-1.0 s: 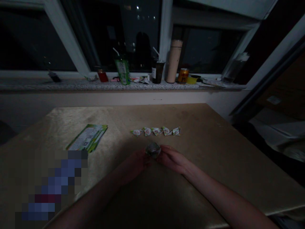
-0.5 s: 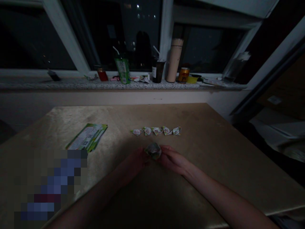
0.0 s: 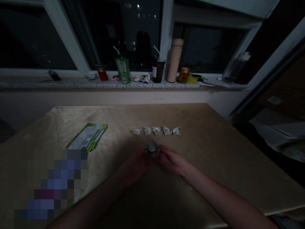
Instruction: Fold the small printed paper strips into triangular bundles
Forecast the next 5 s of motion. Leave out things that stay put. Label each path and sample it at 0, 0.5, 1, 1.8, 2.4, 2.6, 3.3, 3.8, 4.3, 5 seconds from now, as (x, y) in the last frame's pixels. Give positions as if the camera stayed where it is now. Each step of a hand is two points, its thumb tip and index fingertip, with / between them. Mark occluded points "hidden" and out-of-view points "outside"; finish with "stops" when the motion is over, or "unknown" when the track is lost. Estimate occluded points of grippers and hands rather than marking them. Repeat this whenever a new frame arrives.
left hand: (145, 147)/(151, 149) (147, 146)/(152, 149) (154, 156)/(154, 150) (150, 153)/(151, 150) (148, 156)/(150, 153) (148, 156)/(150, 156) (151, 155)/(153, 153) (150, 150)/(153, 153) (148, 149)/(150, 151) (142, 152)/(149, 148)
right hand: (158, 148)/(155, 150) (158, 148)/(155, 150) (156, 151)/(154, 151) (155, 147)/(153, 152) (152, 152)/(151, 148) (153, 153)/(151, 150) (153, 152)/(149, 152) (154, 152)/(151, 151) (155, 153)/(151, 151) (155, 147)/(154, 154)

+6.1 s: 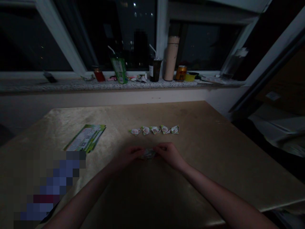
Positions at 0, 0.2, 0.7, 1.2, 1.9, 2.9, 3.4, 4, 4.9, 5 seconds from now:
folded green-and-white paper bundle: (149, 153) (149, 150) (148, 149) (148, 148) (148, 147) (141, 132) (137, 124) stops
left hand: (146, 152)/(149, 154) (146, 151)/(148, 150) (146, 150)/(149, 148) (144, 148)/(148, 147) (144, 147)/(148, 146) (143, 148)/(145, 152) (144, 149)/(146, 153) stops
right hand: (152, 148)/(153, 155) (154, 145)/(154, 150) (154, 145)/(154, 149) (155, 145)/(153, 148) (153, 145)/(155, 148) (148, 130)/(151, 133) (144, 121)/(146, 124) (141, 121)/(141, 125) stops

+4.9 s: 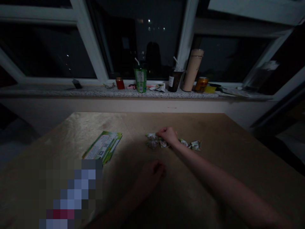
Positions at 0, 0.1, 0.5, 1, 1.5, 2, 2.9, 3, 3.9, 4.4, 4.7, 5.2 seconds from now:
left hand: (163, 166)/(165, 171) (164, 166)/(166, 171) (164, 166)/(166, 170) (164, 166)/(165, 171) (164, 166)/(166, 171) (164, 166)/(165, 171) (167, 176)/(168, 183) (167, 180)/(167, 186) (131, 166)/(132, 170) (140, 177)/(140, 180) (149, 188)/(149, 189) (151, 190)/(151, 189)
right hand: (158, 133)/(159, 134) (159, 132)/(160, 133) (161, 133)/(161, 134) (159, 135)/(158, 136) (159, 135)/(159, 136) (160, 135)/(159, 135) (148, 144)/(147, 145) (146, 147)/(144, 148) (117, 157)/(109, 149) (116, 158)/(107, 152) (116, 157)/(109, 154) (117, 157)/(111, 154)

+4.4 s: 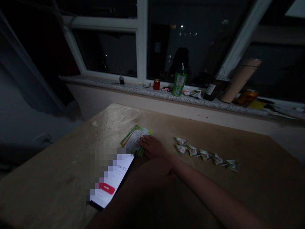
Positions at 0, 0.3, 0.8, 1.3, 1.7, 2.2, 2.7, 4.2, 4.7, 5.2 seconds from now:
green-and-white printed paper sheet: (137, 141) (138, 142) (139, 142) (146, 146) (163, 159) (186, 177) (207, 191) (216, 197) (215, 197) (214, 187)
left hand: (174, 176)/(171, 179) (182, 190)/(180, 190) (184, 193)/(182, 191) (184, 193)/(183, 192) (192, 187)/(191, 194) (179, 171)/(185, 165) (192, 191)/(199, 176) (193, 200)/(202, 180) (192, 205)/(200, 180) (189, 192)/(198, 177)
right hand: (144, 150)/(138, 143) (146, 149)/(140, 145) (147, 150)/(142, 146) (158, 154)/(151, 151) (174, 170)/(167, 164) (198, 192)/(189, 185) (219, 216)/(207, 198) outside/(215, 202) (226, 228)/(214, 204) (219, 192)/(218, 195)

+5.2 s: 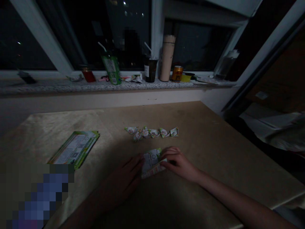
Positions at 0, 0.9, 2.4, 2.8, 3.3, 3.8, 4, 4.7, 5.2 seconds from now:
left hand: (139, 178)/(146, 160) (139, 184)/(145, 165) (149, 188)/(152, 165) (149, 188)/(151, 166) (148, 189)/(151, 166) (149, 189)/(151, 166) (149, 188)/(151, 166) (149, 188)/(152, 166) (151, 195)/(153, 165)
right hand: (160, 164)/(162, 167) (157, 151)/(162, 155) (155, 152)/(162, 156) (155, 153)/(163, 156) (155, 153)/(162, 156) (155, 153)/(162, 156) (155, 153)/(162, 156) (155, 153)/(163, 156) (156, 158)/(157, 154)

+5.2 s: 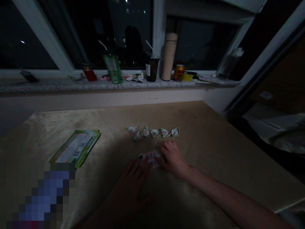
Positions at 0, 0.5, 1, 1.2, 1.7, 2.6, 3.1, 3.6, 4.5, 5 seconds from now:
left hand: (152, 195)/(154, 165) (153, 198)/(153, 164) (149, 197)/(151, 170) (151, 200)/(150, 172) (152, 203)/(151, 172) (148, 190)/(151, 165) (151, 190)/(152, 166) (151, 191)/(146, 166) (154, 196)/(154, 168) (153, 188)/(154, 166)
right hand: (157, 158)/(158, 154) (163, 192)/(152, 170) (164, 193)/(152, 168) (163, 193)/(152, 170) (163, 188)/(154, 170) (166, 179)/(157, 165) (167, 177)/(159, 165) (168, 179)/(160, 164) (165, 181)/(158, 165) (165, 178)/(159, 172)

